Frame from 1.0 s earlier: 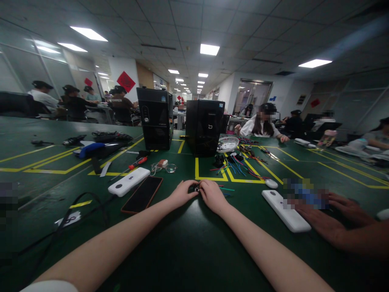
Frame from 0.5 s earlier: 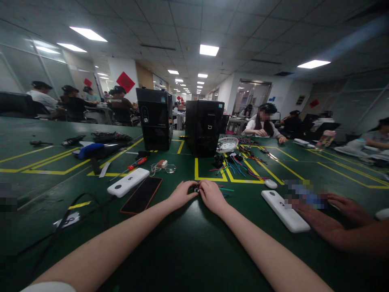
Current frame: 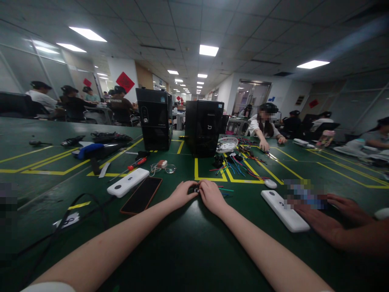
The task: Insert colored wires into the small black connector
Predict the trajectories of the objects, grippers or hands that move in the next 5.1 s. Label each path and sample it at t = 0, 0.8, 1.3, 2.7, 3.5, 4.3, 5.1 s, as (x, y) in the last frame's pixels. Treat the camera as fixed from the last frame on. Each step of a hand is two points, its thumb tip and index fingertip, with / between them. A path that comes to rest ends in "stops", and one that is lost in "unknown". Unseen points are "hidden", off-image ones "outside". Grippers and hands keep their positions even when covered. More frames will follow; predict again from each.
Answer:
bunch of colored wires: (224, 191) (210, 193) (208, 198) (211, 198) (209, 199) stops
right hand: (201, 190)/(198, 189) (198, 193)/(196, 189) (204, 188)/(202, 188) (199, 198)/(198, 198) (201, 189)/(200, 189) stops

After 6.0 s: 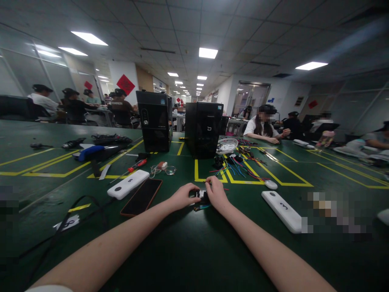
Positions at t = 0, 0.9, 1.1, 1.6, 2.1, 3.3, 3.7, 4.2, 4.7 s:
small black connector: (199, 195) (196, 190) (196, 191) (197, 190) (201, 193) (250, 184) stops
bunch of colored wires: (205, 206) (202, 205) (202, 207) (201, 207) (207, 191) (254, 180) (256, 179) (255, 179) (253, 181)
right hand: (208, 183)/(206, 183) (202, 209)/(197, 204) (207, 211)/(204, 207) (204, 211)/(205, 209) (204, 193)/(204, 185) (251, 182)/(255, 184) (256, 177)/(256, 180) (255, 181)/(255, 181) (251, 183)/(248, 179)

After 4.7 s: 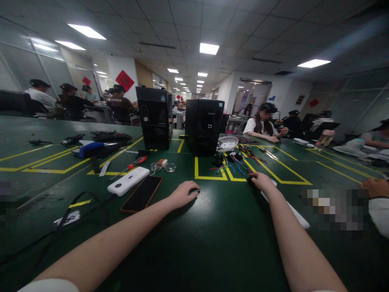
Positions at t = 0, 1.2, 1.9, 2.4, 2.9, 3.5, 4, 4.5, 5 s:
small black connector: (251, 180) (251, 180) (216, 185) (199, 190) (197, 190) stops
bunch of colored wires: (255, 178) (258, 187) (228, 193) (211, 195) (207, 194) (204, 194) (207, 196) (207, 195) (213, 192)
left hand: (198, 193)/(201, 191) (198, 193)/(201, 192) (199, 190)/(201, 180) (202, 195)/(201, 187) (201, 194)/(199, 188) (194, 184)/(198, 182) (196, 183)/(198, 178) (196, 182)/(199, 177) (199, 192)/(200, 183)
right hand: (253, 180)/(250, 176) (259, 180)/(256, 176) (222, 182)/(218, 180) (207, 185)/(204, 185) (204, 190)/(202, 189) (204, 190)/(199, 190) (207, 193)/(202, 193) (204, 194)/(202, 192) (204, 189)/(202, 186)

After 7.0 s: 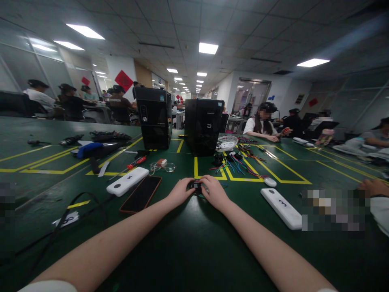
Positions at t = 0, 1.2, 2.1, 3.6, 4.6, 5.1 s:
bunch of colored wires: (211, 191) (215, 193) (213, 194) (226, 195) (227, 199) (204, 195)
left hand: (194, 189)/(196, 180) (196, 190)/(197, 184) (195, 192)/(198, 184) (199, 194)/(203, 184) (195, 188)/(195, 180) (192, 187)/(191, 175)
right hand: (202, 187)/(198, 184) (203, 183)/(201, 184) (202, 191)/(201, 192) (203, 185)/(200, 187) (200, 188)/(198, 188) (202, 197)/(206, 191)

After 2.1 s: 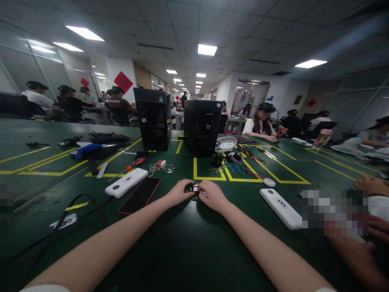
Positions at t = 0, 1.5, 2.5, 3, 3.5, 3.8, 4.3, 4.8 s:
bunch of colored wires: (211, 195) (224, 195) (225, 199) (202, 195) (201, 197) (213, 197) stops
left hand: (194, 193)/(196, 185) (197, 195)/(201, 185) (193, 189)/(193, 181) (190, 188)/(190, 176) (190, 188)/(190, 176) (190, 189)/(191, 177) (190, 194)/(196, 179) (191, 193)/(196, 179)
right hand: (200, 192)/(199, 193) (202, 186)/(199, 187) (198, 189)/(196, 189) (201, 198)/(204, 192) (198, 197)/(201, 197) (195, 200)/(196, 198) (200, 197)/(199, 196) (198, 197)/(197, 197)

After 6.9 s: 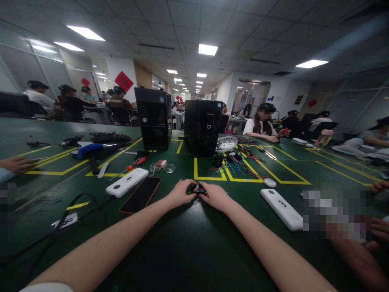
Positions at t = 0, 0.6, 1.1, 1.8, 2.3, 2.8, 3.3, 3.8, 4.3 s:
small black connector: (196, 189) (228, 183) (244, 181) stops
bunch of colored wires: (204, 192) (233, 179) (249, 177) (250, 172) (249, 174) (248, 174) (248, 175) (254, 182) (255, 185)
right hand: (201, 195)/(199, 186) (228, 182)/(233, 181) (245, 179)/(250, 179) (248, 172)/(250, 171) (249, 175)/(248, 174) (248, 176)/(247, 175) (247, 178)/(245, 179) (254, 172)/(254, 172) (255, 178)/(252, 176)

